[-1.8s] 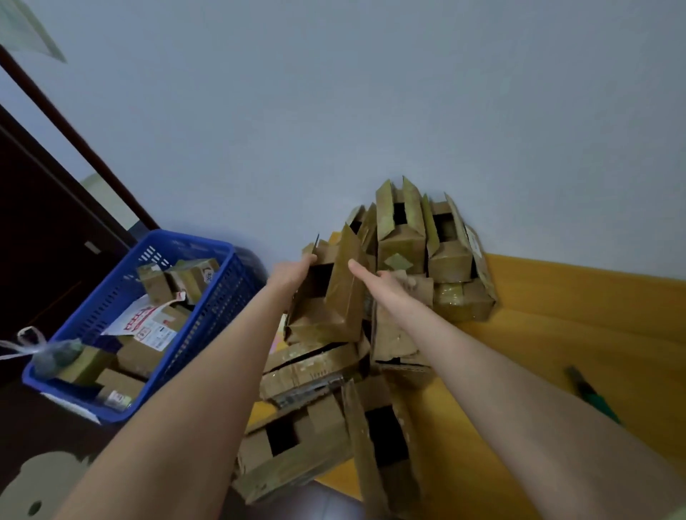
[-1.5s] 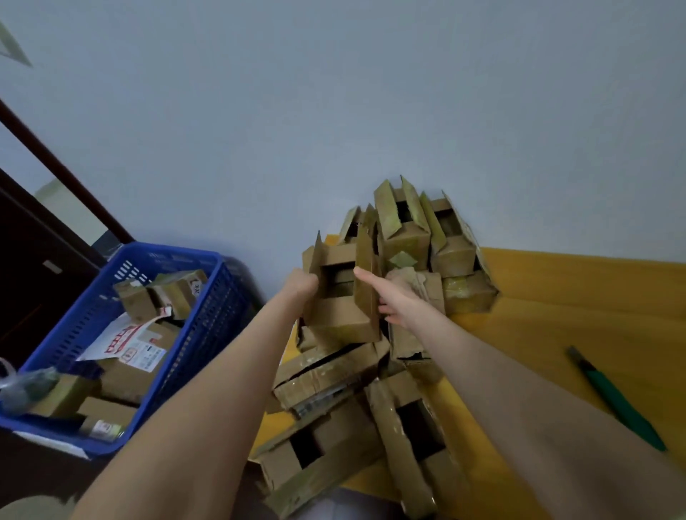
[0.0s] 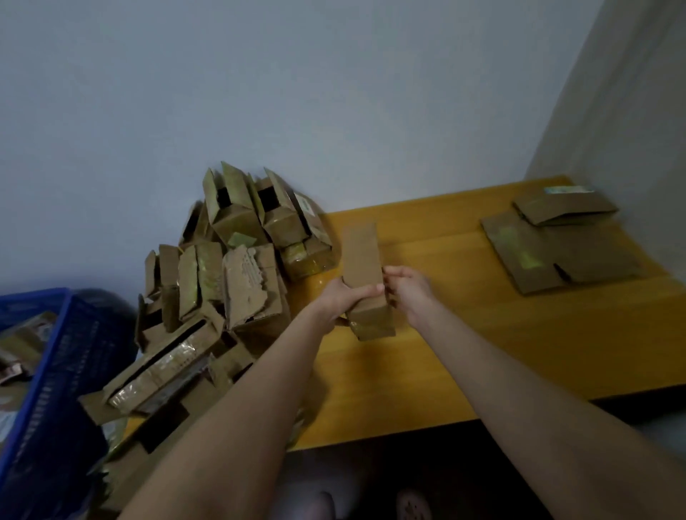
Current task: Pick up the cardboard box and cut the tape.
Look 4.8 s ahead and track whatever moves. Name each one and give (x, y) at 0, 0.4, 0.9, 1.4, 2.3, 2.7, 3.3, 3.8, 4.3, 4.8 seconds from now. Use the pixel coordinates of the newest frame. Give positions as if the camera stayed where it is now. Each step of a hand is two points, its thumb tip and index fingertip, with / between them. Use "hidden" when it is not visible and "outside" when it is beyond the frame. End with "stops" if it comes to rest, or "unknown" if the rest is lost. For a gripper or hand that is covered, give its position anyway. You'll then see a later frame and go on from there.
small cardboard box with white labels: (366, 281) (378, 301) (365, 317) (358, 316) (345, 323) (357, 309) (368, 317) (359, 308) (358, 306) (357, 316)
green utility knife: (424, 300) (424, 300) (424, 300) (410, 299) (382, 323) (392, 301) (402, 319) (417, 308) (414, 325) (424, 334)
left hand: (387, 287)/(365, 280) (361, 296)/(374, 305) (375, 321)/(328, 300) (369, 317)/(333, 312) (332, 320)/(317, 316) (344, 314)/(331, 314) (352, 314)/(342, 290) (366, 339)/(366, 282) (374, 334)/(364, 277) (368, 346)/(367, 287)
right hand: (390, 281)/(382, 273) (372, 299)/(385, 304) (389, 316)/(389, 308) (410, 318)/(419, 298) (365, 328)/(372, 321) (377, 307)/(383, 301) (386, 320)/(391, 318) (412, 305)/(412, 309) (411, 320)/(413, 313) (420, 332)/(422, 309)

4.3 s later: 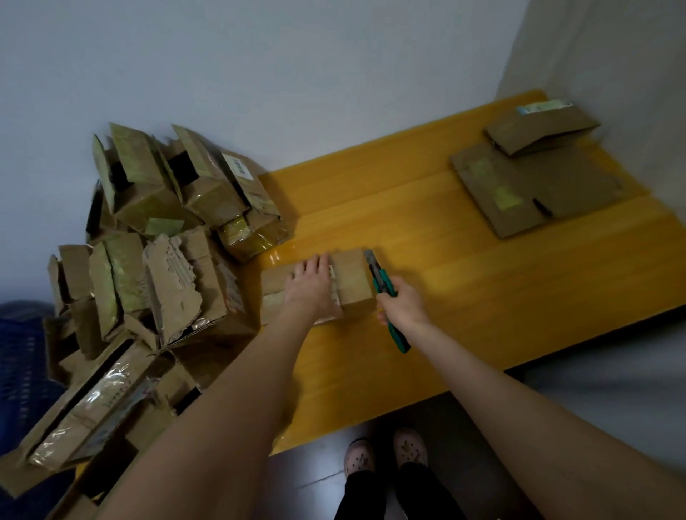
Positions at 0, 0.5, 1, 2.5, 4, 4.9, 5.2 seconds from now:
small cardboard box with white labels: (318, 287) (318, 298) (317, 299) (312, 303) (297, 266) (314, 294) (305, 306)
green utility knife: (386, 297) (398, 307) (402, 320) (353, 282) (331, 310) (375, 278) (361, 281)
left hand: (343, 313)/(323, 249) (338, 328)/(327, 260) (339, 328)/(328, 260) (297, 286)/(279, 282) (283, 251)/(267, 259) (302, 304)/(263, 308) (298, 305)/(257, 267)
right hand: (382, 292)/(383, 282) (393, 305)/(393, 277) (398, 320)/(394, 293) (350, 280)/(347, 274) (342, 316)/(335, 290) (366, 278)/(373, 267) (352, 283)/(357, 271)

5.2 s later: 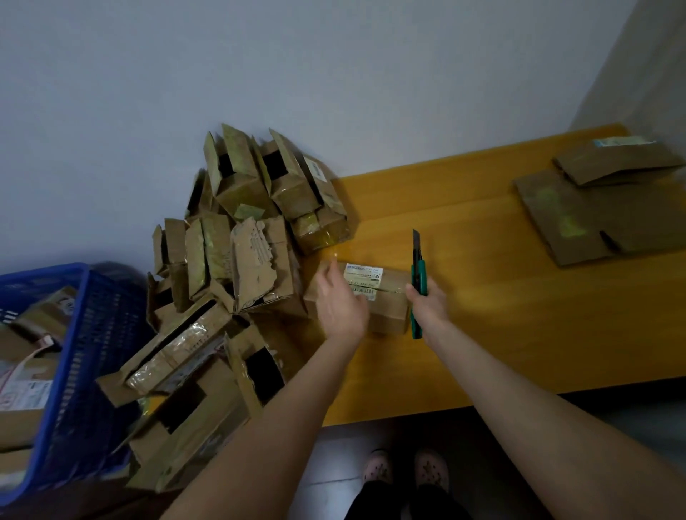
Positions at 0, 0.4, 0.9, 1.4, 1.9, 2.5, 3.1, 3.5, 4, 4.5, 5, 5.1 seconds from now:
small cardboard box with white labels: (362, 297) (360, 295) (360, 280) (360, 278) (362, 282) (369, 273) (363, 298) (367, 309) (365, 311) (368, 313) stops
green utility knife: (418, 282) (422, 304) (436, 305) (433, 297) (433, 305) (447, 300) (404, 281) (420, 301) (440, 314) stops
left hand: (357, 295)/(327, 255) (369, 323)/(379, 257) (376, 314)/(370, 240) (375, 310)/(364, 237) (379, 312)/(359, 240) (395, 291)/(348, 232) (371, 281)/(339, 271) (355, 292)/(336, 280) (370, 300)/(334, 278) (371, 313)/(336, 281) (339, 303)/(341, 302) (341, 299)/(345, 303)
right hand: (408, 283)/(413, 274) (415, 297)/(420, 293) (432, 295)/(439, 273) (427, 299)/(429, 267) (430, 309)/(429, 275) (446, 292)/(453, 270) (403, 273)/(404, 269) (416, 294)/(418, 287) (372, 296)/(385, 296) (380, 308)/(385, 307) (378, 311)/(386, 308) (380, 308)/(390, 293)

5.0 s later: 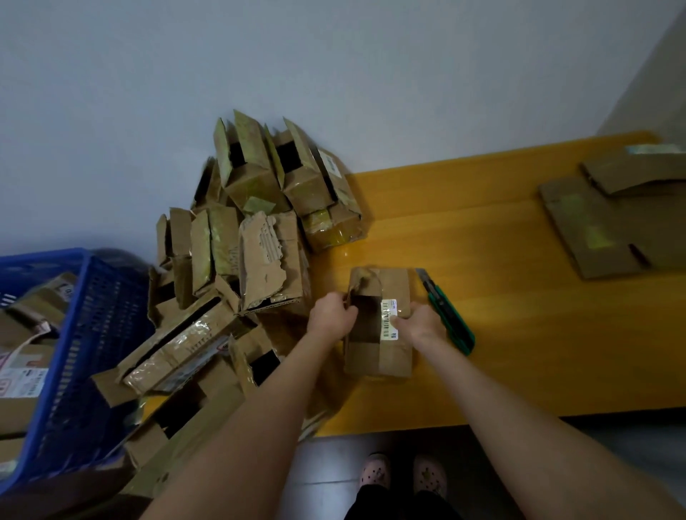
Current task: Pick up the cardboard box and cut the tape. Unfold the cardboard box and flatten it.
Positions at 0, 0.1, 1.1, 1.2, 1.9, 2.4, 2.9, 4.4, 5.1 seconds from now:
small cardboard box with white labels: (378, 322) (383, 320) (383, 304) (383, 306) (397, 324) (389, 297) (398, 283) (390, 300) (371, 311)
green utility knife: (447, 313) (447, 313) (447, 313) (447, 313) (447, 313) (447, 313) (447, 313) (447, 313) (454, 297)
left hand: (351, 306)/(352, 305) (353, 302)/(357, 307) (349, 272)/(337, 265) (336, 266)/(325, 264) (381, 255)/(378, 272) (389, 250)/(373, 214) (370, 284)/(311, 250) (368, 262)/(326, 240) (408, 275)/(383, 264)
right hand: (391, 316)/(399, 313) (393, 313)/(404, 298) (417, 291)/(416, 280) (422, 297)/(413, 286) (428, 306)/(466, 243) (446, 268)/(445, 283) (466, 269)/(470, 296) (437, 280)/(440, 276) (458, 323)/(471, 307)

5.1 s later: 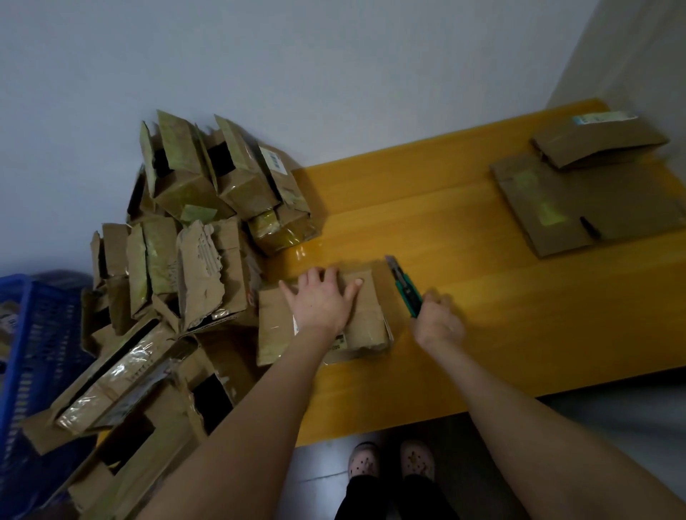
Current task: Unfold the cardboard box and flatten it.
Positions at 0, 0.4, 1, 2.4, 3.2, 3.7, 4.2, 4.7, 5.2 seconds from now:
small cardboard box with white labels: (324, 316) (333, 319) (351, 289) (363, 270) (377, 262) (376, 282) (351, 314) (352, 315) (362, 317)
green utility knife: (407, 292) (443, 333) (443, 333) (443, 333) (443, 333) (432, 302) (425, 280) (425, 277) (445, 294)
left hand: (357, 274)/(334, 264) (317, 277)/(293, 268) (298, 267)/(278, 254) (293, 254)/(303, 272) (296, 264)/(312, 262) (342, 296)/(324, 268) (372, 324)/(353, 297) (372, 338)/(354, 286) (356, 306)/(339, 279)
right hand: (417, 316)/(430, 298) (362, 265)/(373, 276) (401, 259)/(402, 253) (379, 275)/(421, 274) (487, 228)/(433, 253) (422, 280)/(425, 274) (426, 311)/(432, 295) (437, 298)/(439, 279) (364, 302)/(363, 272)

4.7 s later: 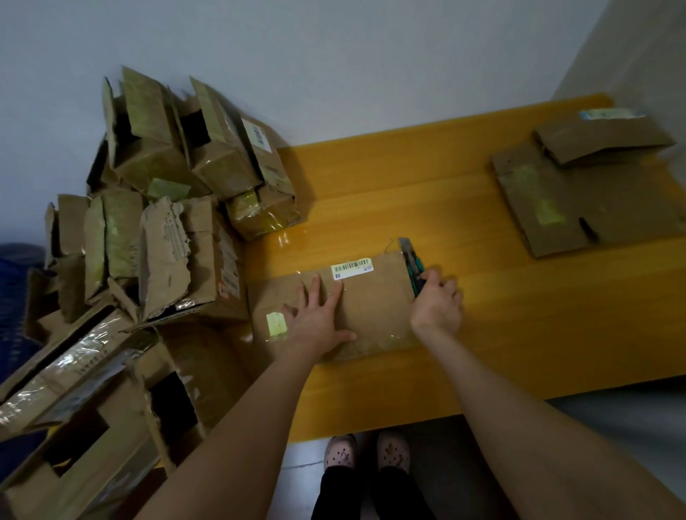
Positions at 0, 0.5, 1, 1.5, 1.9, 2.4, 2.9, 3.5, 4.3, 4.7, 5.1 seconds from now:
small cardboard box with white labels: (334, 309) (345, 309) (342, 308) (344, 313) (342, 314) (337, 318) (383, 292) (581, 267) (677, 211) outside outside
green utility knife: (415, 272) (435, 291) stops
left hand: (355, 334)/(339, 278) (339, 300)/(323, 269) (341, 305)/(321, 275) (341, 306)/(322, 280) (340, 310)/(322, 280) (301, 316)/(261, 296) (318, 275)/(283, 265) (487, 243)/(428, 244) (614, 213)/(544, 199) (615, 230)/(568, 207) (571, 228)/(537, 187)
right hand: (426, 295)/(430, 275) (348, 296)/(350, 263) (345, 299)/(352, 272) (343, 306)/(345, 274) (342, 304)/(347, 276) (376, 312)/(406, 275) (435, 274)/(477, 242) (603, 252)/(631, 218) (682, 204)/outside (631, 233)/(640, 194) (594, 214)/(596, 174)

